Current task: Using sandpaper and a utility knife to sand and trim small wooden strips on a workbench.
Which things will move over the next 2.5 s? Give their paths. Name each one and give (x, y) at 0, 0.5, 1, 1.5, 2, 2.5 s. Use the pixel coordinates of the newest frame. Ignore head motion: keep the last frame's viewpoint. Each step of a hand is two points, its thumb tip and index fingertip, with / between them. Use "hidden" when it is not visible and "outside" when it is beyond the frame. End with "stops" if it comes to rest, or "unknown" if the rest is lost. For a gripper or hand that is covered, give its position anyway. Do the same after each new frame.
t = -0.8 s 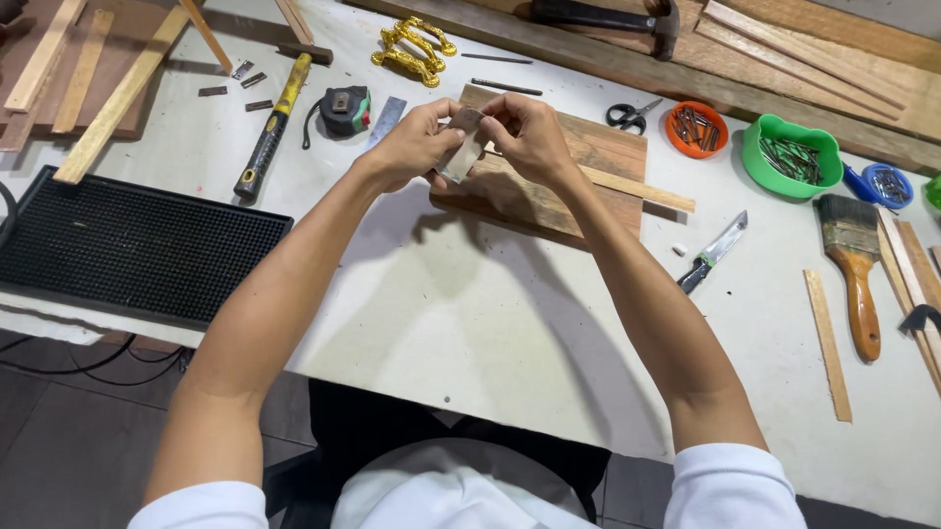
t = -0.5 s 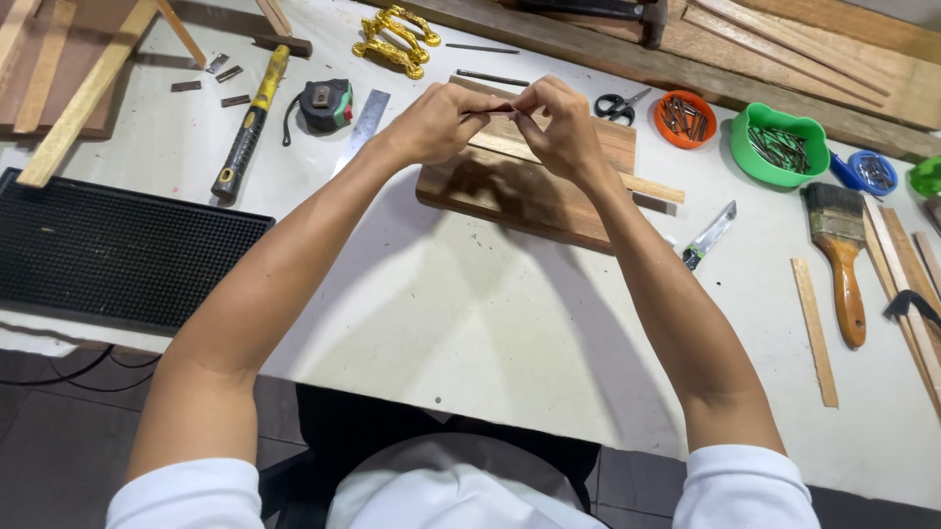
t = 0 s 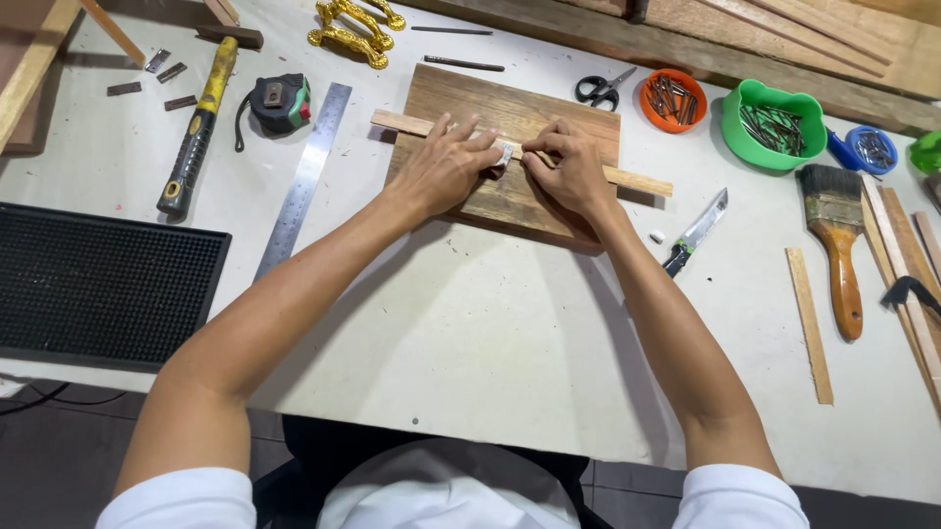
small piece of sandpaper: (501, 151) (523, 157) (471, 143) (525, 145) (485, 141) (514, 143)
left hand: (484, 170)/(503, 153) (496, 162)/(524, 169) (445, 146)/(479, 152) (507, 154)/(530, 155) (459, 147)/(489, 148) (496, 152)/(517, 152)
right hand: (526, 156)/(524, 146) (543, 164)/(532, 134) (542, 156)/(534, 148) stops

